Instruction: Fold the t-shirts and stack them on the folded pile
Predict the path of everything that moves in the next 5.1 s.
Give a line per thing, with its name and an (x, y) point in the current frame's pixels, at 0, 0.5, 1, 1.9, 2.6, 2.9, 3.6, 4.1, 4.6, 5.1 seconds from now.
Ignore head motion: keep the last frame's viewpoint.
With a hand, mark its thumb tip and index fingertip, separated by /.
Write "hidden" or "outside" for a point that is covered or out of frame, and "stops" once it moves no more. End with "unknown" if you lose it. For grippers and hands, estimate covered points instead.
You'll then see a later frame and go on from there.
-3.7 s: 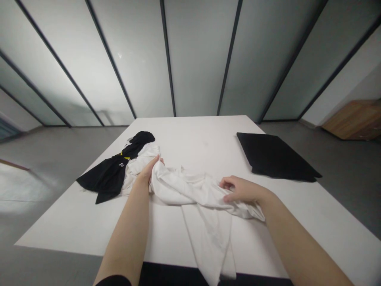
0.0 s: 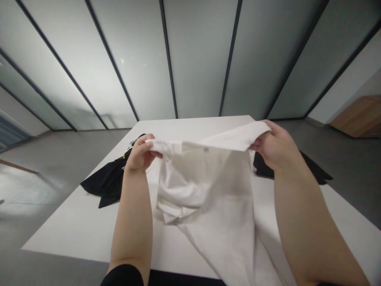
white t-shirt: (214, 195) (211, 185) (218, 231) (210, 181) (206, 167) (204, 165) (206, 166) (207, 163) (204, 161) (201, 159)
right hand: (248, 129)/(247, 128) (257, 125)/(255, 127) (272, 177)/(270, 188) (211, 175)/(211, 171) (209, 168)/(209, 160) (212, 167)/(211, 159) (228, 163)/(232, 159) (238, 164)/(235, 160) (234, 165)/(240, 152) (247, 151)/(246, 149)

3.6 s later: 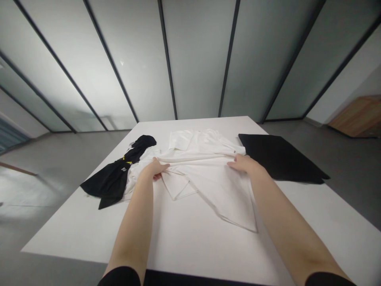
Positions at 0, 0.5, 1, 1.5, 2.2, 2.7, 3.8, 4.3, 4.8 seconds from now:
white t-shirt: (205, 167) (206, 164) (203, 162) (201, 159) (200, 160) (202, 174) (205, 193) (204, 201) (205, 203)
left hand: (167, 165)/(154, 159) (163, 162)/(157, 153) (164, 162)/(157, 156) (154, 166)/(158, 164) (183, 172)/(181, 172) (185, 170)/(181, 171) (203, 198)/(192, 188) (200, 168)/(196, 161) (198, 180)/(196, 170)
right hand: (227, 164)/(231, 160) (237, 165)/(235, 160) (233, 165)/(239, 153) (246, 152)/(245, 149) (213, 171)/(212, 172) (210, 175)/(211, 175) (217, 197)/(215, 182) (203, 167)/(204, 160) (205, 174)/(207, 165)

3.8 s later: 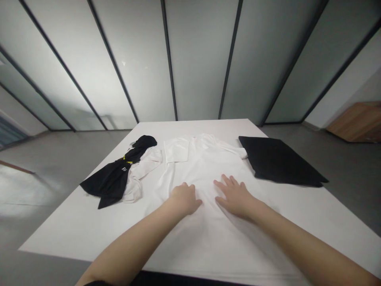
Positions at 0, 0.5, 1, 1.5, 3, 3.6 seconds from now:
white t-shirt: (205, 195) (204, 202) (205, 205) (209, 211) (205, 211) (204, 211)
left hand: (203, 199)/(193, 189) (200, 169)/(196, 162) (198, 181)/(196, 171) (208, 221)/(210, 204) (151, 160)/(146, 161) (152, 155)/(147, 155)
right hand: (218, 198)/(215, 183) (203, 168)/(205, 161) (206, 176)/(207, 166) (212, 204)/(213, 199) (245, 166)/(250, 162) (236, 163)/(239, 164)

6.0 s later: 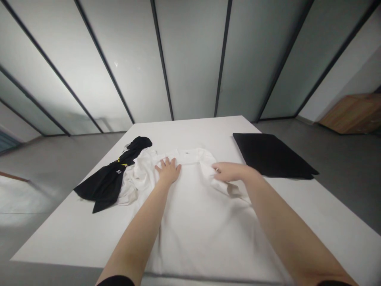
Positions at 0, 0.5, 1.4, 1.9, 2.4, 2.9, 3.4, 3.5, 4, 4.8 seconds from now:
left hand: (179, 166)/(174, 160) (180, 165)/(175, 159) (168, 161)/(163, 157) (179, 163)/(173, 156) (168, 159)/(165, 154) (184, 166)/(180, 158) (173, 163)/(169, 158) (173, 163)/(170, 159) (175, 164)/(175, 159) (176, 164)/(174, 158)
right hand: (218, 180)/(215, 178) (212, 156)/(213, 149) (204, 160)/(212, 153) (205, 166)/(211, 157) (217, 159)/(221, 156) (205, 165)/(206, 157) (213, 160)/(214, 154) (210, 161)/(210, 155) (204, 153)/(211, 148) (251, 159)/(268, 157)

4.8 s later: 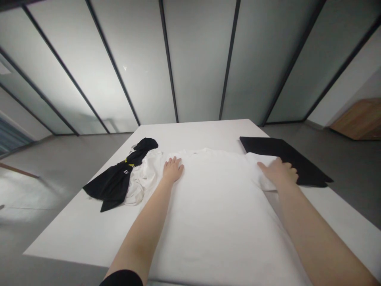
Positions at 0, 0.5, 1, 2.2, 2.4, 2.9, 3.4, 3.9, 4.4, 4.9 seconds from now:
white t-shirt: (208, 208) (207, 208) (203, 209) (201, 207) (201, 207) (201, 205) (202, 205) (202, 201) (203, 199) (201, 197)
left hand: (182, 166)/(180, 160) (181, 166)/(180, 160) (181, 166)/(180, 160) (182, 166)/(180, 159) (181, 166)/(180, 159) (181, 166)/(180, 160) (211, 179)/(205, 168) (212, 167)/(207, 158) (188, 161)/(183, 155) (177, 162)/(175, 157)
right hand: (259, 163)/(277, 161) (258, 156)/(259, 151) (226, 167)/(226, 161) (212, 167)/(218, 156) (214, 170)/(219, 160) (218, 173)/(220, 164) (216, 175)/(220, 166) (215, 164)/(219, 157) (220, 160)/(221, 156) (220, 162)/(220, 155)

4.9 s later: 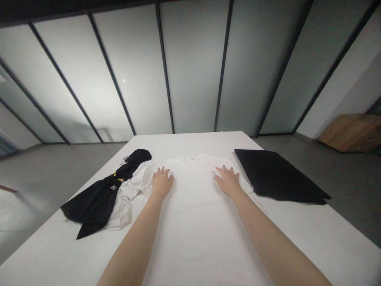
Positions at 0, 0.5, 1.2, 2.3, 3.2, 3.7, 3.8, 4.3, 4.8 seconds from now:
white t-shirt: (196, 216) (197, 216) (196, 214) (195, 221) (195, 224) (195, 225) stops
left hand: (171, 176)/(169, 171) (155, 166)/(161, 165) (149, 170)/(151, 167) (148, 177)/(142, 177) (142, 171)/(140, 173) (140, 175)/(139, 177) (138, 173)/(139, 175) (137, 174)/(137, 175) (141, 169)/(140, 171)
right hand: (216, 176)/(216, 168) (237, 163)/(231, 158) (242, 167)/(233, 163) (232, 167)/(230, 165) (231, 166)/(229, 165) stops

